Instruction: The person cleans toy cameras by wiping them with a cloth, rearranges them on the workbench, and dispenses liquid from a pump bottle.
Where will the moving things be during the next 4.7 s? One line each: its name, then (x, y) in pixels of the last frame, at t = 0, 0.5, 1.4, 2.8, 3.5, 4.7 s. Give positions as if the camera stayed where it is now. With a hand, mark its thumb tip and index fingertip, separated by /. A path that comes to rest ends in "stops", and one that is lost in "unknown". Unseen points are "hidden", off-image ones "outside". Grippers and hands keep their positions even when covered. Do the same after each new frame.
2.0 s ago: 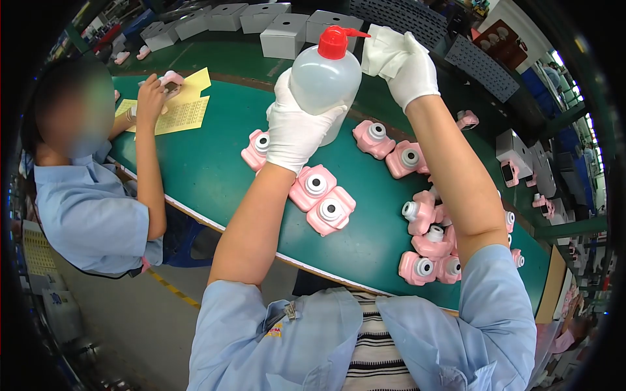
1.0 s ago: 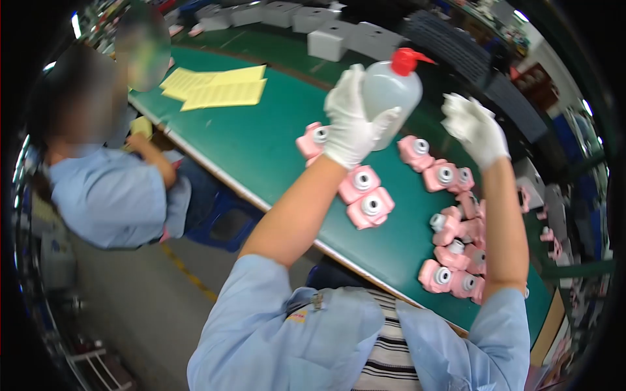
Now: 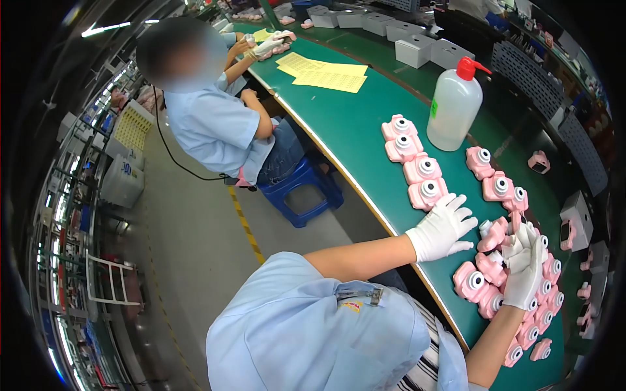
white wiping cloth: (517, 249) (523, 251) (543, 258) (512, 251) (502, 265) (540, 306)
pink toy camera: (539, 162) (539, 162) (543, 162) (495, 293) (457, 159) (390, 120)
pink toy camera: (567, 235) (567, 235) (567, 235) (567, 235) (567, 235) (537, 177)
left hand: (468, 246)/(476, 219) (500, 242)/(507, 222) (553, 163)/(542, 162) (485, 290)/(506, 282) (466, 173)/(460, 160) (543, 181)/(540, 167)
right hand: (540, 238)/(527, 224) (544, 248)/(532, 235) (559, 259)/(553, 241) (514, 267)/(513, 245) (531, 257)/(512, 238) (556, 310)/(552, 293)

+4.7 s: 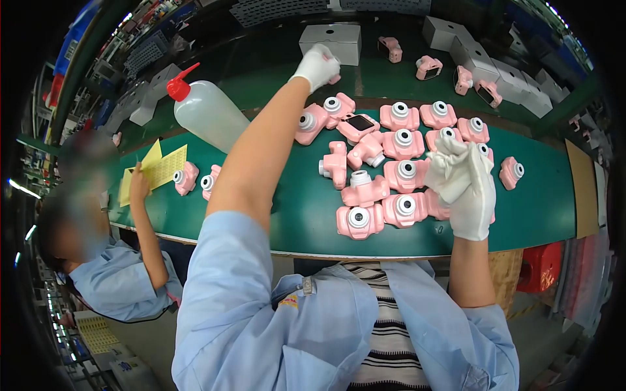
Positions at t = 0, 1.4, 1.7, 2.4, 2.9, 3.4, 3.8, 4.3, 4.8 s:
white wiping cloth: (449, 168) (362, 219) (312, 191) (318, 239) (306, 223) (400, 152) (392, 158) (370, 146) (383, 133)
pink toy camera: (331, 72) (307, 179) (311, 176) (319, 168) (215, 173) (166, 178) (166, 199) stops
pink toy camera: (390, 48) (390, 48) (390, 48) (390, 48) (390, 48) (390, 48) (390, 48) (390, 48) (362, 59)
left hand: (345, 66)/(334, 58) (335, 176)/(325, 145) (360, 206)/(352, 172) (293, 161)/(333, 149) (290, 153)/(315, 150) (161, 176)/(155, 179) (175, 201)/(167, 198) (293, 93)/(287, 83) (308, 56)/(298, 46)
right hand: (474, 150)/(450, 142) (382, 166)/(354, 169) (327, 209)/(316, 195) (323, 215)/(311, 181) (301, 218)/(286, 210) (417, 119)/(388, 117) (411, 124)/(386, 122) (362, 124)/(356, 123) (383, 119)/(378, 111)

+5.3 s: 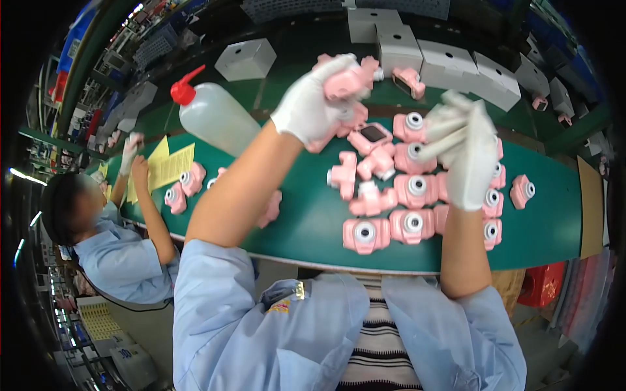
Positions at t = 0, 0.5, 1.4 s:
white wiping cloth: (446, 127) (341, 191) (320, 268)
pink toy camera: (346, 81) (337, 131) (313, 248)
left hand: (344, 62)/(352, 64) (334, 183)/(365, 165) (304, 230)/(331, 188)
right hand: (477, 111)/(449, 98) (340, 215)/(328, 184) (310, 259)/(297, 215)

